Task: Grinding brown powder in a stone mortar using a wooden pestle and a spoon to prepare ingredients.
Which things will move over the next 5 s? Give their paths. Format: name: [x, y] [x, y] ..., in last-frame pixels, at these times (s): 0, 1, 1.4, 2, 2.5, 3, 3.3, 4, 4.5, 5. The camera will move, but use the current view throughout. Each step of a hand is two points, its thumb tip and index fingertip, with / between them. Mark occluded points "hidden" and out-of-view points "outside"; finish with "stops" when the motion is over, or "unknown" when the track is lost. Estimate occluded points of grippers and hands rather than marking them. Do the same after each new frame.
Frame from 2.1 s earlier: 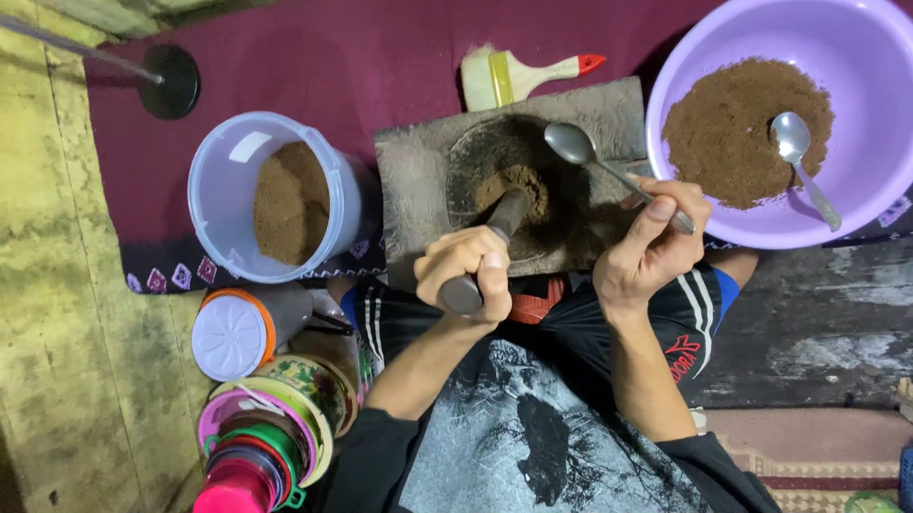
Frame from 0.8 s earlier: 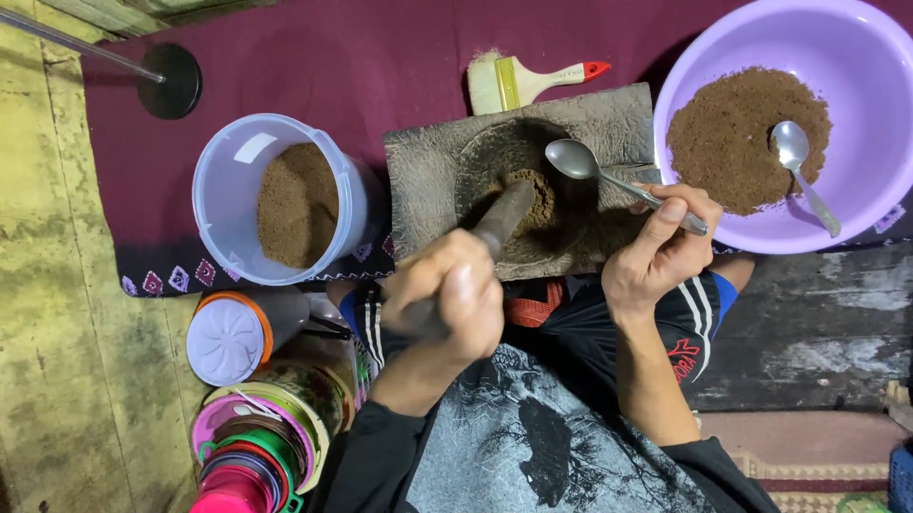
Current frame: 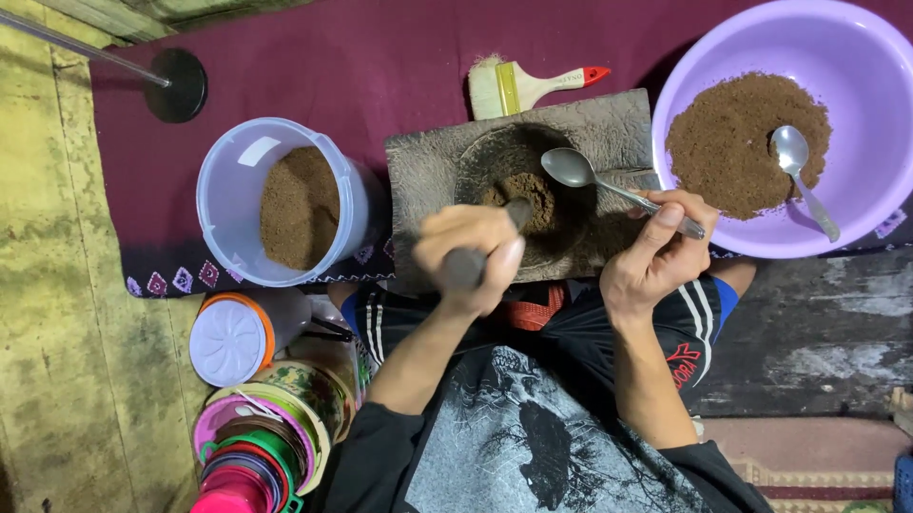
dark wooden pestle: [496, 228] [494, 233] [500, 234] [475, 245] [496, 233] [505, 232] [496, 240] [499, 238] [501, 231] [479, 251]
left hand: [524, 249]/[493, 278] [499, 227]/[483, 273] [508, 260]/[493, 288] [472, 294]/[456, 322] [515, 256]/[502, 286] [521, 253]/[503, 288] [501, 265]/[489, 296] [495, 262]/[486, 293] [523, 256]/[492, 290] [485, 295]/[465, 330]

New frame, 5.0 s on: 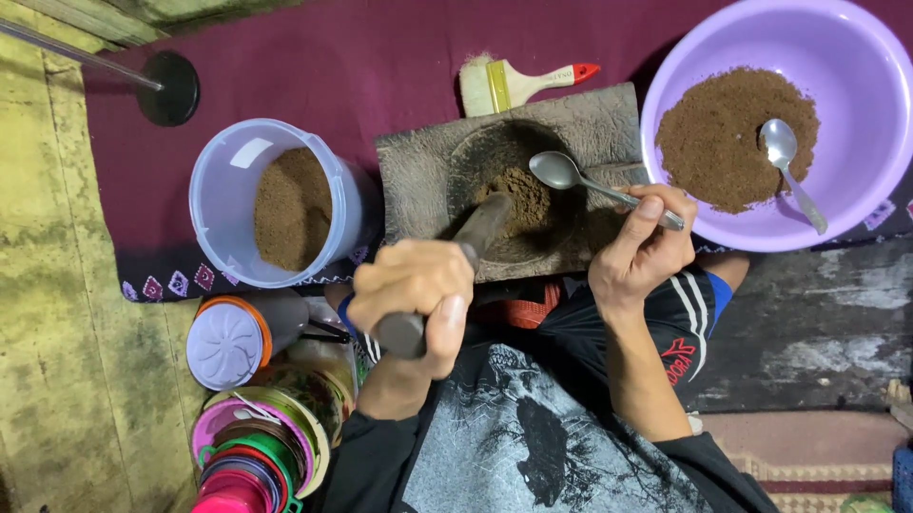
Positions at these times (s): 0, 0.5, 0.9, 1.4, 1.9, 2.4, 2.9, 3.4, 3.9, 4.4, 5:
dark wooden pestle: [465, 247] [474, 235] [483, 217] [420, 261] [448, 232] [441, 231] [416, 232] [443, 227] [409, 234] [449, 221] [436, 231]
dull metal spoon: [599, 188] [595, 190] [596, 183] [522, 204] [539, 241] [570, 197] [527, 202] [534, 200] [532, 195] [536, 195] [561, 195]
left hand: [471, 289]/[453, 326] [481, 253]/[464, 291] [439, 259]/[436, 268] [399, 309]/[399, 337] [449, 227]/[435, 269] [430, 260]/[433, 279] [403, 262]/[398, 300] [442, 232]/[427, 275] [385, 266]/[383, 308] [446, 224]/[435, 265] [435, 238]/[433, 272]
right hand: [664, 200]/[636, 195] [661, 201]/[636, 197] [662, 195]/[637, 191] [545, 209]/[535, 212] [567, 246]/[556, 248] [586, 216]/[584, 201] [541, 208]/[539, 211] [552, 203]/[553, 210] [547, 201]/[544, 204] [553, 199]/[551, 202] [580, 209]/[573, 210]

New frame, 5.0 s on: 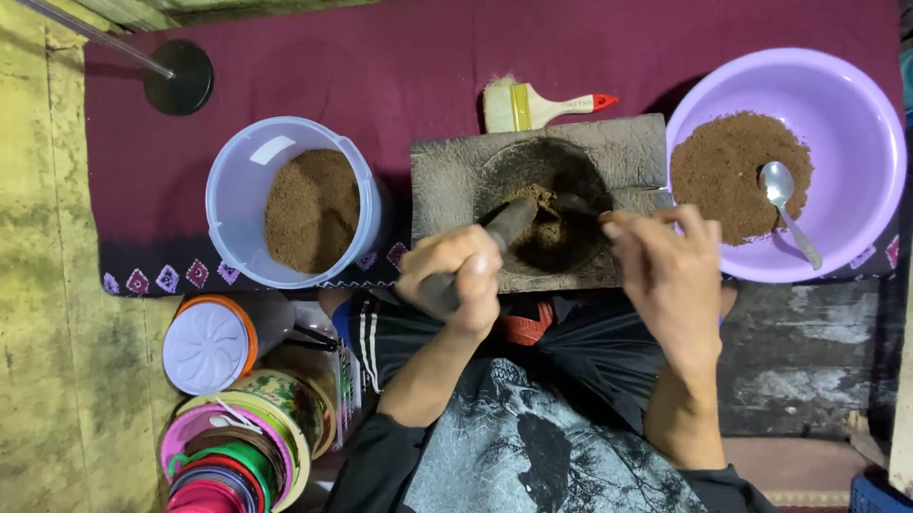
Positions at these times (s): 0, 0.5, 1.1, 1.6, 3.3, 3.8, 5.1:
dark wooden pestle: [492, 241] [468, 252] [500, 228] [508, 240] [505, 222] [467, 248] [512, 233]
dull metal spoon: [599, 215] [565, 235] [568, 252] [632, 215] [598, 259] [601, 190] [605, 201]
left hand: [493, 248]/[483, 281] [443, 296]/[430, 331] [495, 229]/[477, 270] [501, 256]/[503, 275] [501, 215]/[480, 256] [403, 301]/[397, 327] [502, 250]/[499, 266]
right hand: [617, 230]/[609, 230] [587, 242]/[573, 239] [590, 261]/[577, 260] [653, 220]/[651, 210] [606, 266]/[603, 264] [601, 207]/[602, 208] [614, 212]/[623, 213]

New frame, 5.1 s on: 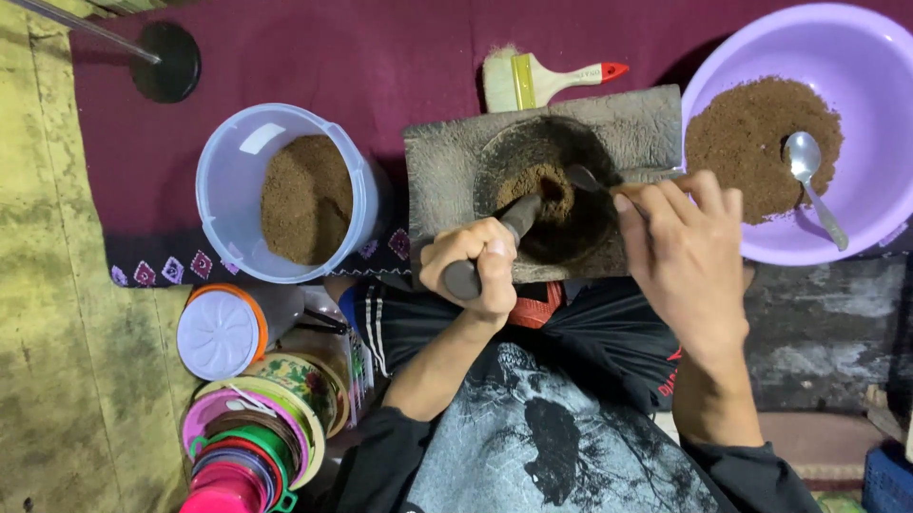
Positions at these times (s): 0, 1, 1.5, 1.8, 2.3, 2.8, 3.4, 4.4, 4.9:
dark wooden pestle: [506, 229] [491, 212] [501, 236] [481, 253] [504, 214] [484, 256] [487, 215] [493, 217] [479, 221]
dull metal spoon: [609, 190] [568, 239] [625, 188] [559, 198] [577, 254] [562, 183] [556, 248] [583, 252] [607, 207]
left hand: [496, 247]/[493, 264] [478, 210]/[465, 253] [488, 250]/[486, 273] [454, 290]/[447, 323] [509, 205]/[488, 250] [470, 304]/[447, 332] [489, 201]/[448, 255] [479, 228]/[463, 272] [451, 239]/[433, 286]
right hand: [618, 202]/[628, 202] [583, 243]/[590, 251] [646, 185]/[651, 188] [579, 216]/[576, 219] [589, 265]/[587, 265] [576, 187]/[576, 189] [569, 246]/[571, 249] [600, 262]/[594, 259] [616, 211]/[617, 214]

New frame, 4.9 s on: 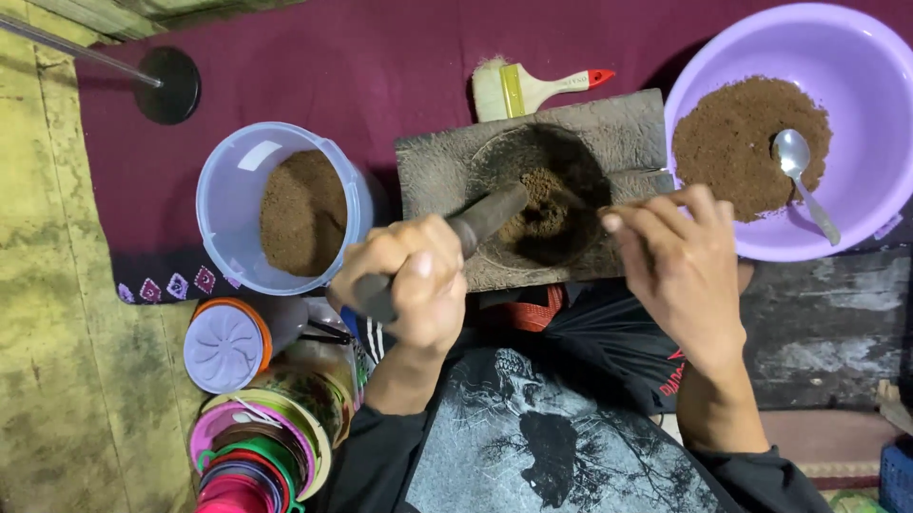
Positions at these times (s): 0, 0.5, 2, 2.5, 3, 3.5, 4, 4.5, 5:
dark wooden pestle: [465, 231] [484, 247] [482, 238] [442, 255] [482, 228] [421, 248] [363, 280] [386, 281] [396, 267]
dull metal spoon: [595, 212] [581, 182] [596, 234] [577, 184] [565, 249] [542, 206] [513, 195] [547, 224] [543, 216]
left hand: [437, 249]/[423, 296] [478, 257]/[463, 286] [466, 252]/[455, 285] [406, 296]/[398, 335] [477, 225]/[466, 266] [358, 297]/[356, 335] [267, 344]/[276, 372] [301, 332]/[310, 362] [316, 312]/[324, 343]
right hand: [603, 216]/[605, 219] [588, 195]/[588, 182] [608, 257]/[611, 245] [591, 188]/[588, 194] [585, 251]/[583, 257] [564, 214]/[567, 221] [529, 230]/[534, 234] [568, 229]/[568, 232] [567, 216]/[576, 226]

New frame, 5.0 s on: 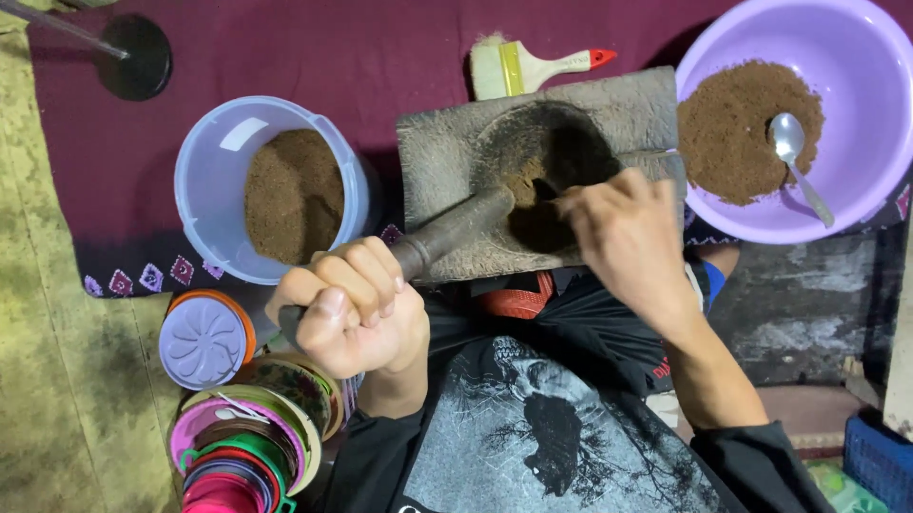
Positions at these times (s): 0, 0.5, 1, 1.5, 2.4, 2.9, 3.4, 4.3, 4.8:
dark wooden pestle: [421, 249] [424, 232] [414, 218] [427, 225] [437, 230] [432, 237] [426, 235] [450, 226] [462, 221]
dull metal spoon: [558, 198] [609, 221] [544, 234] [579, 211] [627, 205] [578, 192] [551, 195] [598, 207] [562, 216]
left hand: [337, 298]/[344, 331] [332, 275]/[343, 301] [325, 262]/[331, 288] [337, 274]/[343, 302] [352, 269]/[358, 300] [343, 274]/[351, 304] [334, 279]/[344, 308] [368, 275]/[366, 302] [376, 287]/[377, 311]
right hand: [583, 198]/[591, 209] [617, 245]/[622, 222] [569, 222]/[566, 242] [574, 214]/[583, 227] [652, 224]/[649, 210] [597, 214]/[598, 205] [569, 210]/[571, 202] [598, 223]/[610, 221] [571, 219]/[593, 234]

